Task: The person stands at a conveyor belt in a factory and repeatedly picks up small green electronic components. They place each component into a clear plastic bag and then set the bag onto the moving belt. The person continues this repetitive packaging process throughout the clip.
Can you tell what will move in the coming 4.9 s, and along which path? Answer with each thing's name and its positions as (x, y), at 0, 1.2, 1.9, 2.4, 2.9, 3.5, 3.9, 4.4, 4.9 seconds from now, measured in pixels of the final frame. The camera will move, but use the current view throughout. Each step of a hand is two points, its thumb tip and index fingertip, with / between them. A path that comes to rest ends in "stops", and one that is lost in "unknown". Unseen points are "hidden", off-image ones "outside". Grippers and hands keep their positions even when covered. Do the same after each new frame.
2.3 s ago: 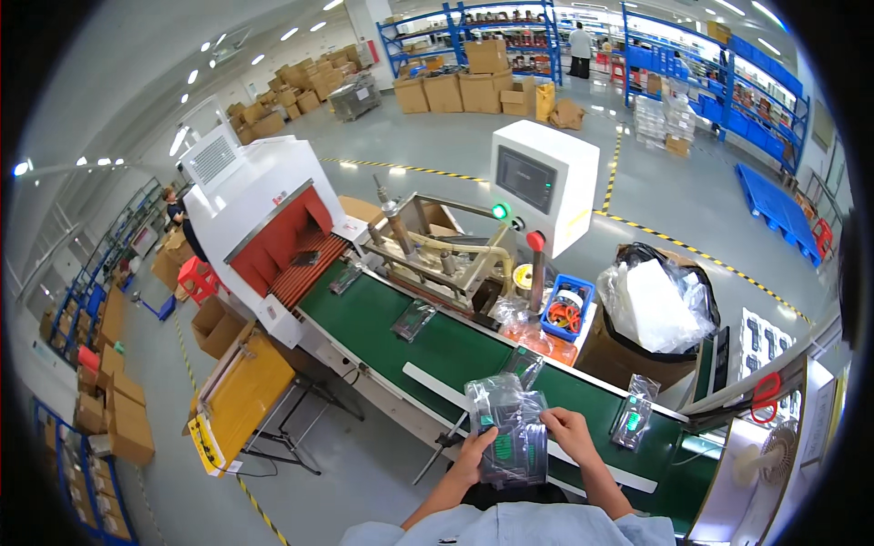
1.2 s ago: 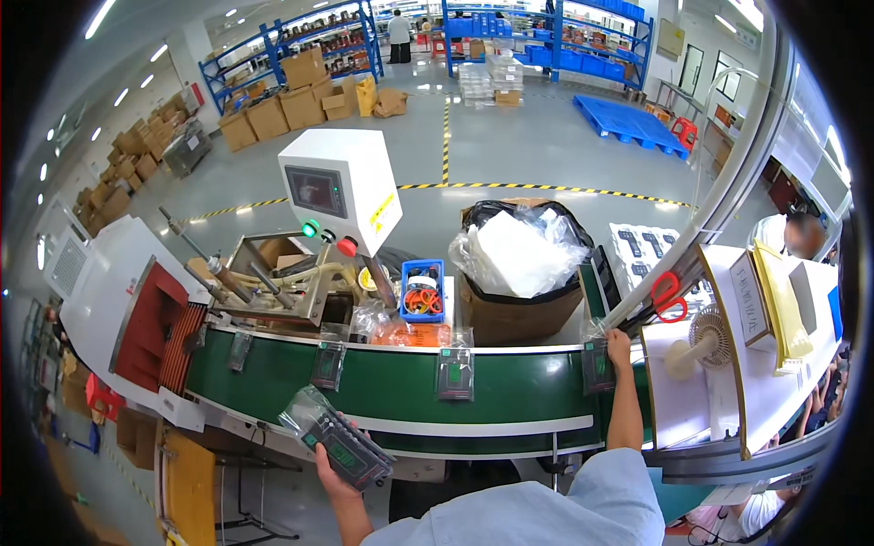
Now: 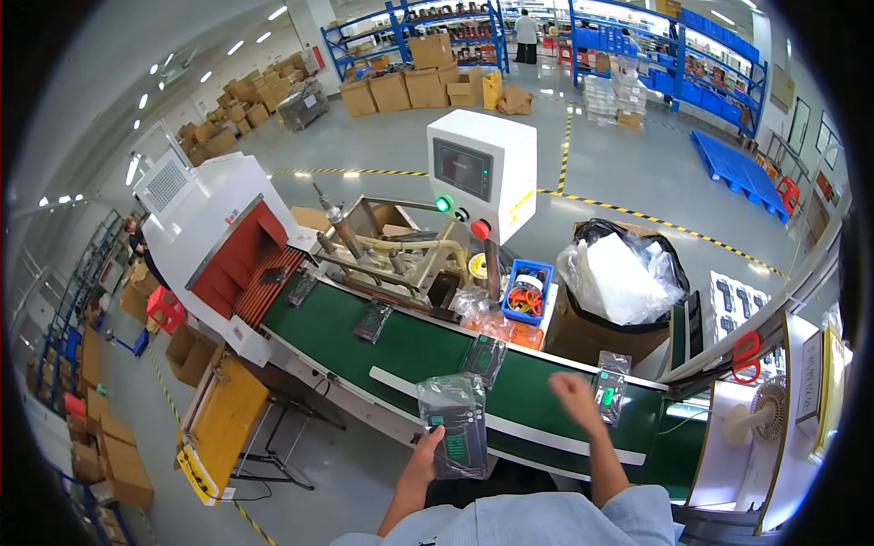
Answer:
bagged black and green component: (455, 429) (451, 416) (434, 412) (442, 420) (454, 438) (476, 454) (490, 441) (521, 445) (668, 398)
bagged black and green component: hidden (503, 450) (662, 405) (612, 391) (602, 389) (459, 363) stops
left hand: (440, 428)/(457, 422) (438, 415)/(457, 407) (393, 406)/(415, 391) (407, 414)/(433, 400) (457, 439)/(466, 430) (476, 464)/(482, 453) (486, 458)/(493, 445) (508, 452)/(514, 441) (410, 434)/(404, 424)
right hand: (559, 383)/(557, 380) (511, 432)/(506, 428) (682, 378)/(681, 382) (631, 378)/(632, 379) (615, 365)/(619, 366) (520, 422)/(516, 417) (559, 408)/(557, 408) (543, 435)/(538, 432) (685, 377)/(684, 376)

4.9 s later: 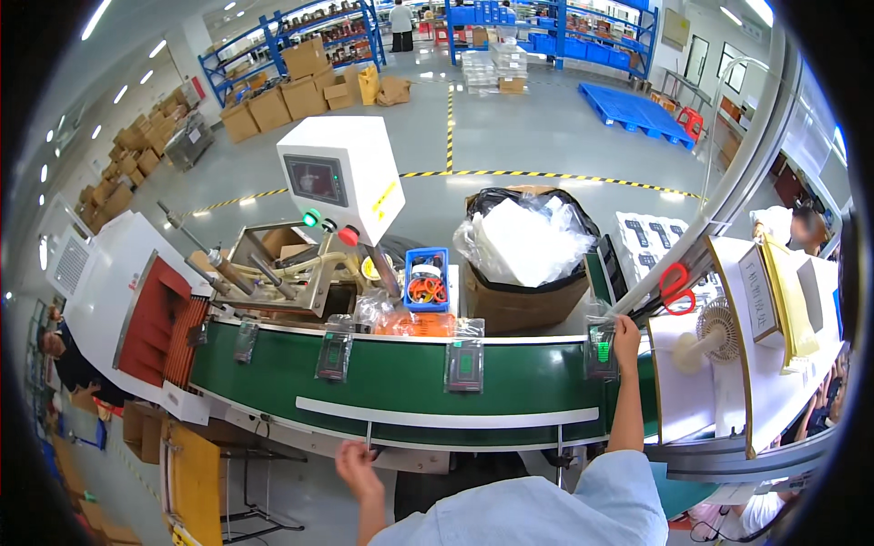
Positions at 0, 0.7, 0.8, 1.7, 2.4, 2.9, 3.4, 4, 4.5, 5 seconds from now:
bagged black and green component: (601, 349) (534, 351) (536, 352) (420, 454) stops
black and green boxed component: hidden hidden hidden (186, 484) hidden hidden outside outside outside outside
left hand: (353, 453)/(345, 445) (203, 520)/(220, 512) (200, 524)/(217, 514) (226, 524)/(217, 529) (199, 515)/(189, 508) outside outside (759, 474)/(759, 467) (744, 421)/(744, 418) (756, 417)/(755, 416)
right hand: (616, 321)/(614, 321) (560, 326)/(566, 326) (560, 323)/(566, 324) (336, 431)/(331, 422) (302, 524)/(299, 517) outside outside outside outside outside/(686, 545)

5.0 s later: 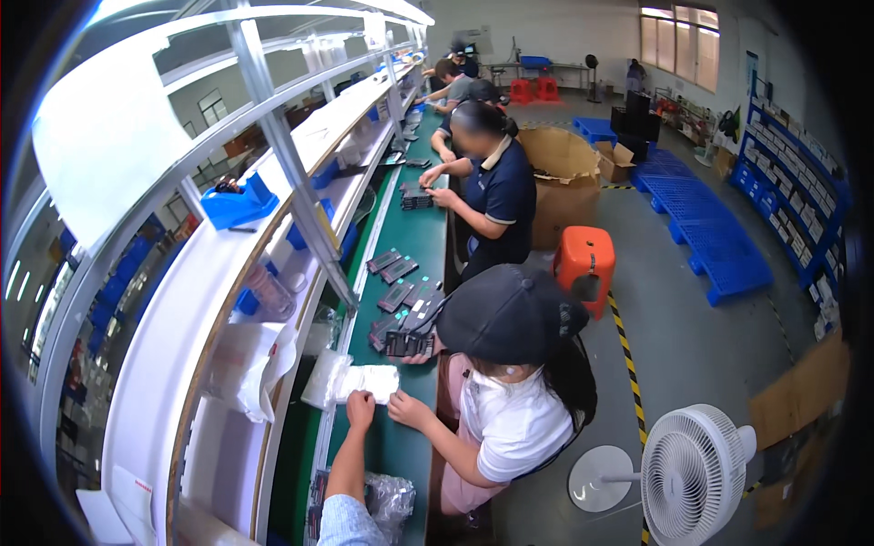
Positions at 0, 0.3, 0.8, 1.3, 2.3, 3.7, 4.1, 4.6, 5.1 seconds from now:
clear plastic bag: (366, 384) (356, 389) (379, 533) outside outside outside outside hidden hidden
left hand: (371, 396)/(371, 395) (344, 401)/(342, 400) (385, 541)/(384, 541) outside outside outside outside unknown
right hand: outside/(513, 545) (498, 543)/(491, 540) outside outside outside outside outside unknown

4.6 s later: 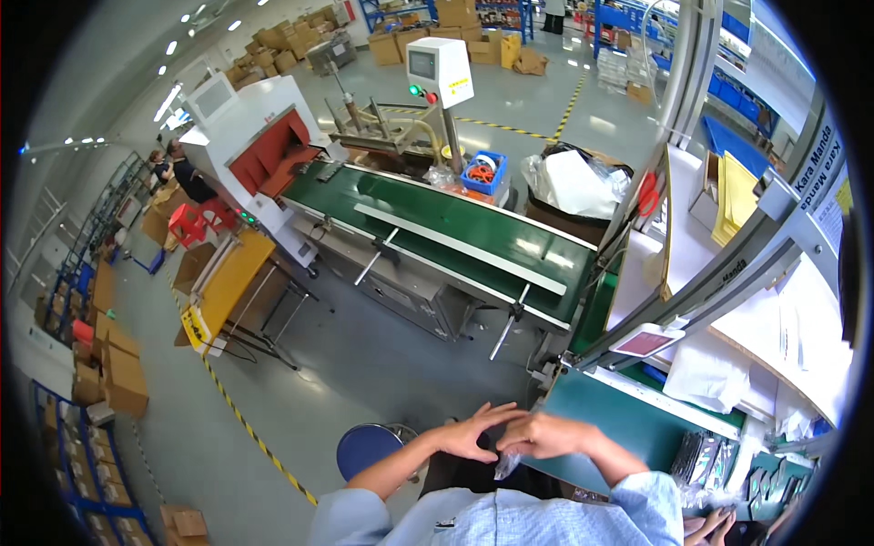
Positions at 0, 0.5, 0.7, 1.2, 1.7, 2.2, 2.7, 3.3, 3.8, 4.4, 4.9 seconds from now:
black and green boxed component: (500, 444) (428, 386) (409, 377) (410, 338) (449, 211) (412, 210) hidden hidden hidden hidden hidden
clear plastic bag: (505, 455) (436, 372) (417, 362) (411, 322) (452, 206) (416, 204) hidden hidden hidden hidden hidden
stack of bagged components: (694, 464) (694, 464) (694, 464) (694, 464) (694, 464) (694, 464) (694, 464) (694, 464) (682, 463) (624, 445) (621, 441)
stack of bagged components: (716, 467) (716, 467) (716, 467) (716, 467) (716, 467) (716, 467) (716, 467) (716, 467) (677, 462) (626, 429) (650, 434)
left hand: (496, 448)/(512, 413) (419, 382)/(427, 369) (399, 370)/(407, 360) (389, 311)/(395, 303) (359, 246)/(365, 247) (341, 288)/(350, 285) (496, 383)/(502, 392) (679, 452)/(656, 443) (676, 461)/(674, 459) (618, 442)/(616, 442) (621, 439)/(616, 434)
right hand: (514, 450)/(505, 443) (483, 318)/(486, 299) (443, 340)/(447, 334) (418, 314)/(418, 314) (475, 206)/(474, 214) (433, 193)/(440, 200) (499, 353)/(505, 351) (712, 496)/(710, 497) (699, 455)/(695, 466) (651, 424)/(653, 424) (656, 424)/(651, 417)

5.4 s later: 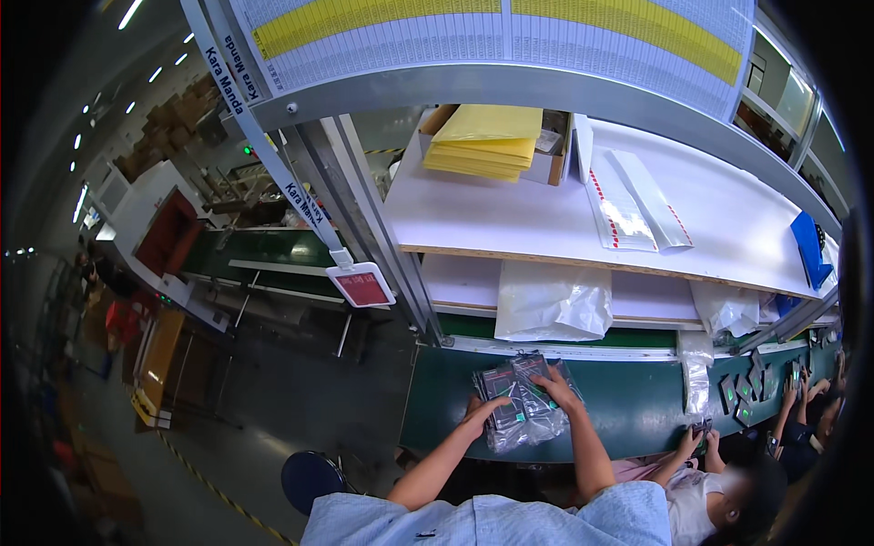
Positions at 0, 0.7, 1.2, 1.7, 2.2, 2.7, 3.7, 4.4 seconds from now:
stack of bagged components: (503, 405) (457, 432) (353, 480) (311, 468) (304, 445) (269, 395) (236, 307) (251, 300)
bagged black and green component: hidden hidden hidden hidden hidden (272, 363) (309, 254) (230, 241)
left hand: (508, 403)/(502, 391) (452, 430)/(456, 421) (333, 473)/(315, 431) (297, 477)/(320, 461) (286, 465)/(302, 459) (259, 414)/(272, 405) (224, 322)/(236, 311) (239, 315)/(254, 309)
right hand: (533, 378)/(533, 371) (472, 437)/(483, 404) (356, 482)/(349, 478) (322, 442)/(330, 449) (290, 377)/(300, 370) (262, 342)/(266, 342) (307, 236)/(316, 236) (257, 271)/(262, 273)

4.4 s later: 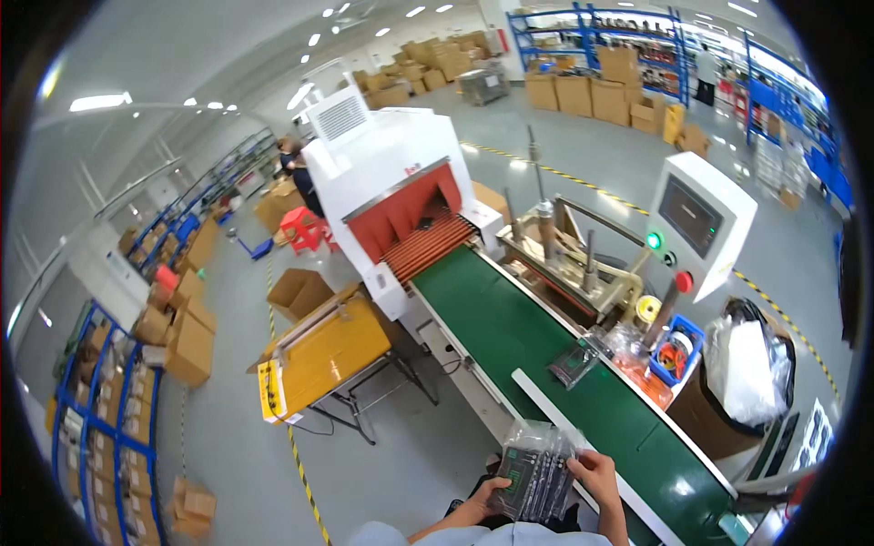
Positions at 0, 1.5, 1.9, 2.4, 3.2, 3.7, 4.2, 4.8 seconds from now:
stack of bagged components: (530, 475) (481, 448) (518, 439) (509, 455) (474, 429) (487, 454) (496, 447) (530, 463)
bagged black and green component: (563, 478) (611, 403) (531, 326) stops
bagged black and green component: hidden hidden hidden (531, 451) (670, 447) (620, 409) (613, 402) (613, 402)
left hand: (500, 485)/(521, 475) (454, 461)/(476, 448) (500, 457)/(514, 454) (483, 482)/(495, 474) (452, 445)/(488, 420) (468, 466)/(491, 451) (477, 464)/(495, 453) (515, 478)/(534, 465)
right hand: (572, 462)/(573, 461) (637, 390)/(637, 394) (557, 443)/(554, 438) (545, 443)/(542, 436) (693, 433)/(687, 435) (646, 395)/(645, 402) (604, 404)/(605, 401) (581, 471)/(575, 466)

